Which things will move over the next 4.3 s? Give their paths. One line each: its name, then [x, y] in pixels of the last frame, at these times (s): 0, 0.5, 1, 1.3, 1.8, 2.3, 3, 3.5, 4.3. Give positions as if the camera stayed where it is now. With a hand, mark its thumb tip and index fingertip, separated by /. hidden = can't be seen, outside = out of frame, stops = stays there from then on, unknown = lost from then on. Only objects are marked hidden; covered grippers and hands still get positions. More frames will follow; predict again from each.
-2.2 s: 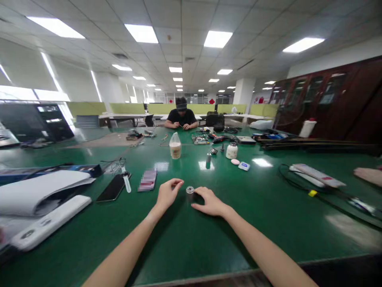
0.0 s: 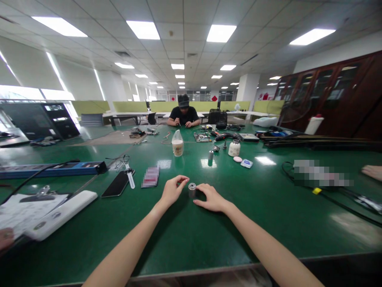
left hand: [188, 180]/[189, 180] [192, 184]/[193, 184] [194, 187]/[196, 186] [194, 186]/[197, 186] [194, 186]/[193, 187] [183, 183]/[182, 183] [196, 187]/[198, 187] stops

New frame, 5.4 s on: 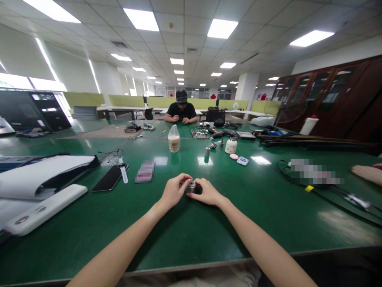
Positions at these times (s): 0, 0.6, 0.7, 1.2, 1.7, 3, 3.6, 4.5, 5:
left hand: [190, 180]/[193, 180] [191, 183]/[193, 183] [191, 183]/[193, 183] [192, 184]/[194, 183] [192, 184]/[193, 183] [188, 180]/[189, 180] [190, 182]/[192, 181] [191, 182]/[191, 181] [178, 183]/[177, 183]

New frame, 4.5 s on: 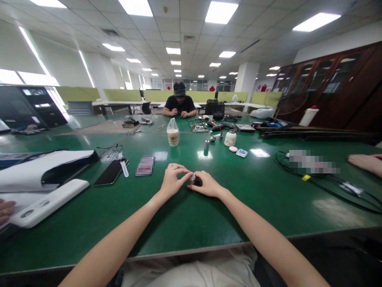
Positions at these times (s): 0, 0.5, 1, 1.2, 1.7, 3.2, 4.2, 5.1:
left hand: [191, 174]/[190, 173] [178, 175]/[177, 176] [188, 172]/[189, 171] [191, 175]/[193, 173] [192, 175]/[191, 174] [190, 174]/[190, 172] [184, 168]/[185, 167] [192, 175]/[194, 174]

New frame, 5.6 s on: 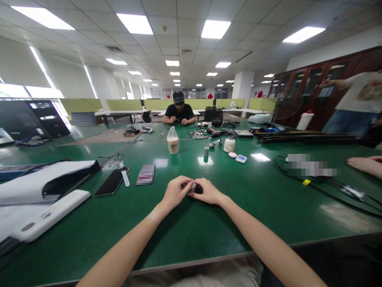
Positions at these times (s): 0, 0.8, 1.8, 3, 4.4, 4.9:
left hand: [192, 183]/[195, 183] [185, 175]/[185, 175] [191, 179]/[193, 178] [192, 183]/[191, 182] [190, 181]/[192, 182] [191, 183]/[194, 177]

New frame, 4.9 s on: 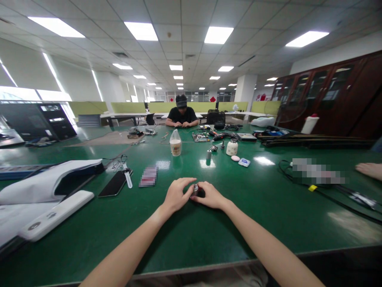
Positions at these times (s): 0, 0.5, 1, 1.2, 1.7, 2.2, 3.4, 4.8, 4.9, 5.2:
left hand: [193, 186]/[197, 180] [195, 186]/[194, 186] [181, 185]/[179, 185] [185, 183]/[184, 183] [193, 184]/[194, 184] [197, 196]/[195, 181] [198, 198]/[197, 189] [196, 188]/[195, 185] [195, 187]/[195, 186] [190, 179]/[191, 178]
right hand: [192, 199]/[196, 193] [192, 199]/[195, 193] [192, 199]/[196, 193] [192, 199]/[196, 193] [192, 199]/[196, 193] [200, 195]/[195, 183] [204, 186]/[204, 183] [195, 197]/[193, 186] [193, 197]/[193, 187] [191, 196]/[193, 187]

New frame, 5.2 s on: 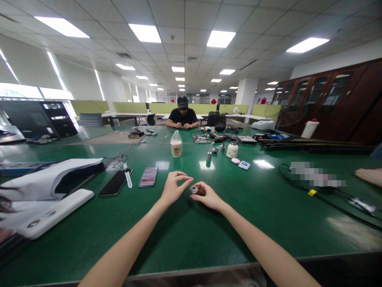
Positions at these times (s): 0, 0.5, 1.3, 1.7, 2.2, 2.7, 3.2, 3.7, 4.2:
left hand: [191, 180]/[191, 179] [183, 185]/[183, 184] [195, 187]/[198, 186] [198, 200]/[195, 180] [199, 198]/[197, 190] [198, 198]/[193, 192] [198, 198]/[192, 193] [197, 197]/[191, 193] [198, 198]/[195, 186]
right hand: [191, 198]/[193, 188] [191, 197]/[193, 189] [192, 198]/[195, 191] [196, 196]/[194, 184] [201, 180]/[200, 178] [205, 186]/[204, 183] [195, 185]/[192, 185] [193, 187]/[192, 189] [195, 187]/[193, 188]

